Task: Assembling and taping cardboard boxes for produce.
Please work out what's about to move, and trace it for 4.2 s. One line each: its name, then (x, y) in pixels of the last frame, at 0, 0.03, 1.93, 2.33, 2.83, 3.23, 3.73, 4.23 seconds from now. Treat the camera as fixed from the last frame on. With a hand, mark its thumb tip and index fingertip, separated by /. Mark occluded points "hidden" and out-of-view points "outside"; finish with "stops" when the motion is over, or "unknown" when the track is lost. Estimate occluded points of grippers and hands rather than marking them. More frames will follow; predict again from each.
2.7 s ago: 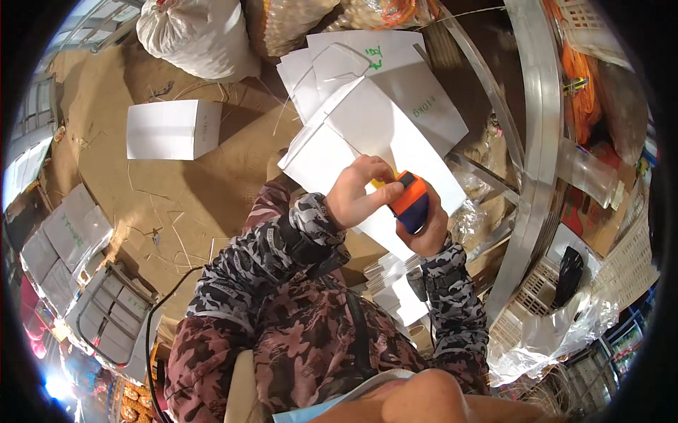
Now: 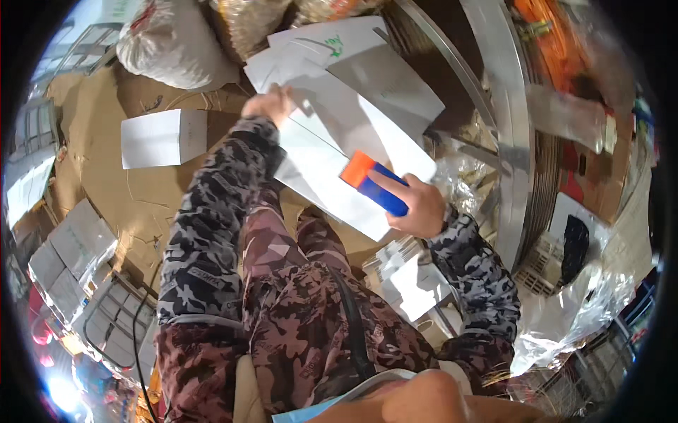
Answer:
blue and orange tape dispenser: (375, 183) (384, 190) (272, 178) (433, 173) (536, 209) (535, 223) stops
white cardboard box: (344, 148) (342, 145) (170, 158) (138, 129) (103, 91) stops
white cardboard box: (390, 90) (390, 90) (390, 90) (390, 90) (390, 90) (338, 137) (364, 136) (349, 159)
left hand: (276, 90)/(263, 92) (276, 86)/(262, 88) (85, 153)/(83, 148) (179, 144)/(174, 125) (272, 154)/(252, 130) (280, 182)/(277, 172) (339, 231)/(369, 204) (281, 130)/(294, 109)
right hand: (384, 211)/(363, 172) (396, 220)/(378, 182) (271, 204)/(272, 171) (417, 208)/(444, 194) (498, 218)/(515, 209) (304, 195)/(333, 177) (389, 252)/(398, 226) (380, 232)/(366, 236)

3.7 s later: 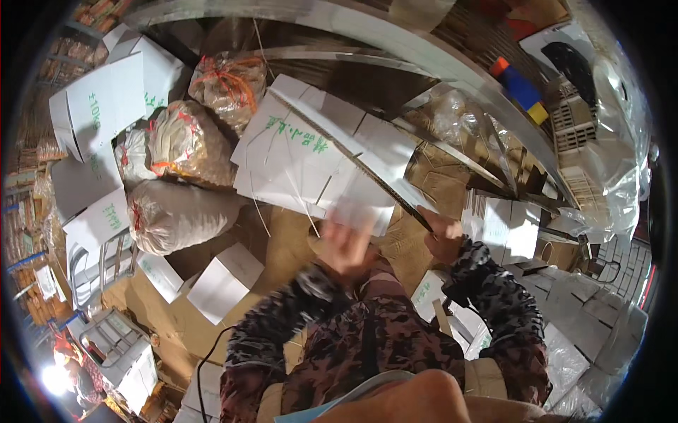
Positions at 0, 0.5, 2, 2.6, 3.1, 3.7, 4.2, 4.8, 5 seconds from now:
blue and orange tape dispenser: (519, 90) (519, 90) (519, 90) (519, 90) (519, 90) (508, 85) (366, 152) (344, 164) (344, 164)
white cardboard box: (355, 164) (388, 191) (339, 146) (336, 144) (349, 148) (340, 156) (296, 156) (236, 154) (208, 155)
left hand: (373, 250)/(370, 216) (284, 216)/(280, 197) (303, 170)/(299, 133) (317, 180)/(320, 148) (339, 175)/(322, 134) (331, 190)/(314, 157) (331, 188)/(311, 156) (331, 172)/(310, 150) (321, 181)/(301, 147)
right hand: (429, 233)/(418, 208) (405, 225)/(402, 236) (380, 168)/(387, 176) (351, 176)/(352, 194) (343, 191)/(343, 195) (514, 79)/(530, 84) (397, 128)/(389, 140) (340, 183)/(336, 135) (354, 177)/(341, 140)

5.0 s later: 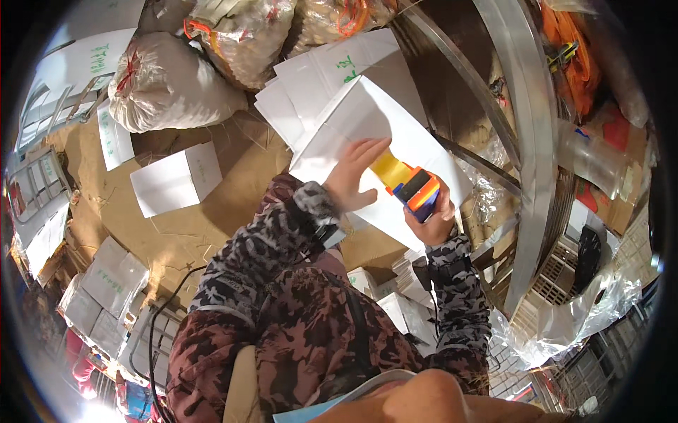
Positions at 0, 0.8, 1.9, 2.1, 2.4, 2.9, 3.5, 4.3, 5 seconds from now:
blue and orange tape dispenser: (411, 188) (424, 197) (389, 184) (387, 180) (402, 191) (385, 171) (382, 162) (453, 233) (441, 217)
white cardboard box: (376, 153) (368, 152) (370, 152) (374, 154) (378, 160) (382, 157) (375, 160) (353, 155) (381, 161)
left hand: (381, 189)/(391, 144) (399, 211)/(412, 189) (354, 144)/(357, 144) (324, 119)/(328, 119) (307, 114)/(310, 113) (318, 124)/(316, 125) (333, 106)/(322, 123) (293, 85)/(269, 97) (291, 102)/(290, 89)
right hand: (410, 207)/(431, 173) (408, 208)/(429, 181) (385, 202)/(402, 170) (395, 202)/(404, 156) (417, 214)/(408, 166) (401, 196)/(380, 148) (402, 191)/(383, 153) (460, 249)/(457, 230) (439, 225)/(433, 203)

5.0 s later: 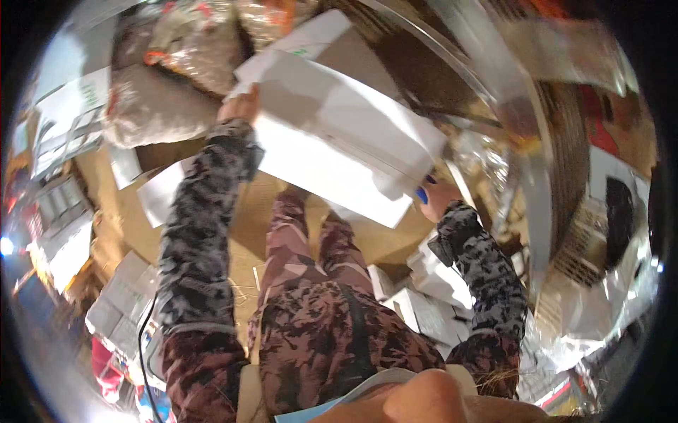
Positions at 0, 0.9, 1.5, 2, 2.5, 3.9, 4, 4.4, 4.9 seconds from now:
blue and orange tape dispenser: (424, 190) (316, 211) (564, 187) (566, 201) stops
white cardboard box: (341, 137) (139, 213) (140, 248) stops
white cardboard box: (323, 44) (323, 44) (323, 44) (323, 120) (322, 109) (346, 158) (343, 154) (326, 132) (313, 95)
left hand: (233, 97)/(233, 87) (135, 227)/(127, 210) (260, 141)/(253, 118) (297, 183)/(282, 181) (311, 160)/(292, 133) (242, 165)/(251, 132) (250, 141)/(250, 108) (218, 99)/(226, 87) (273, 128)/(278, 104)
right hand: (421, 199)/(410, 175) (318, 228)/(331, 194) (535, 196)/(551, 183) (394, 158)/(405, 160) (408, 150)/(431, 140) (403, 228)/(399, 221) (396, 221)/(392, 219) (377, 218)/(392, 207) (328, 139)/(343, 134)

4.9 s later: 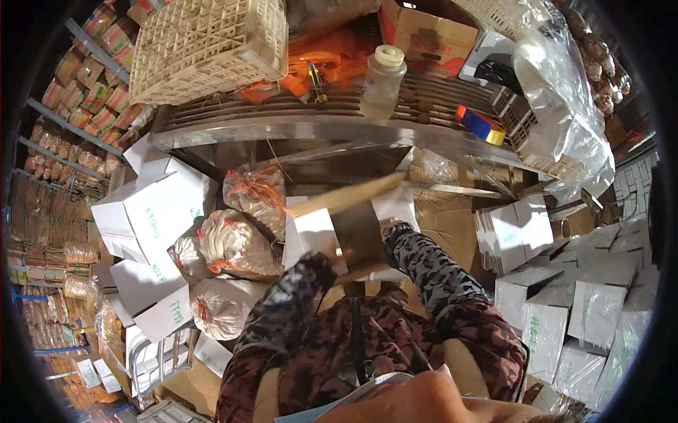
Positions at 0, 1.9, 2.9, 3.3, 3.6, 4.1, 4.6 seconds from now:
blue and orange tape dispenser: (481, 126) (400, 218) (376, 237) (360, 244) (366, 240) (360, 246) (356, 243)
white cardboard box: (350, 227) (376, 238) (354, 250) (360, 246) (369, 246) (372, 247) (378, 242)
left hand: (343, 253)/(336, 240) (390, 251)/(362, 233) (359, 247)/(357, 242) (342, 246)/(343, 247) (308, 257)/(311, 261) (332, 258)/(329, 260) (329, 240)/(332, 241)
right hand: (377, 239)/(383, 231) (414, 201)/(410, 204) (387, 242)/(370, 218) (381, 243)/(349, 225) (391, 235)/(357, 230) (388, 240)/(355, 236) (378, 241)/(349, 237)

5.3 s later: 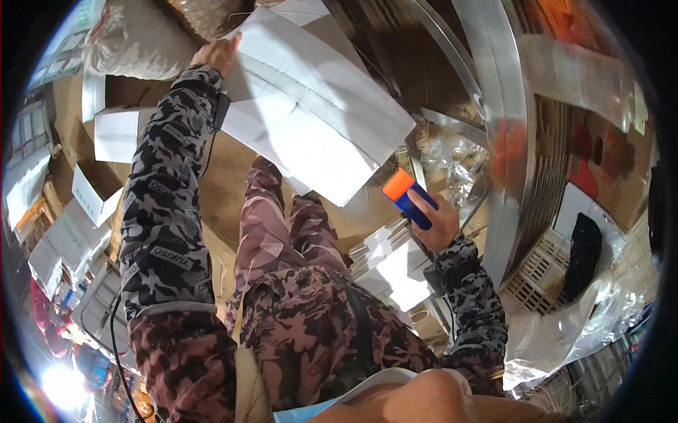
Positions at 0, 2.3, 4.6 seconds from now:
blue and orange tape dispenser: (410, 199) (543, 263) (541, 237)
white cardboard box: (290, 38) (290, 38) (292, 145)
left hand: (239, 38)/(230, 46) (234, 104)/(253, 98) (215, 171)/(204, 158)
right hand: (417, 220)/(412, 191) (545, 255)/(570, 254) (371, 235)/(374, 228)

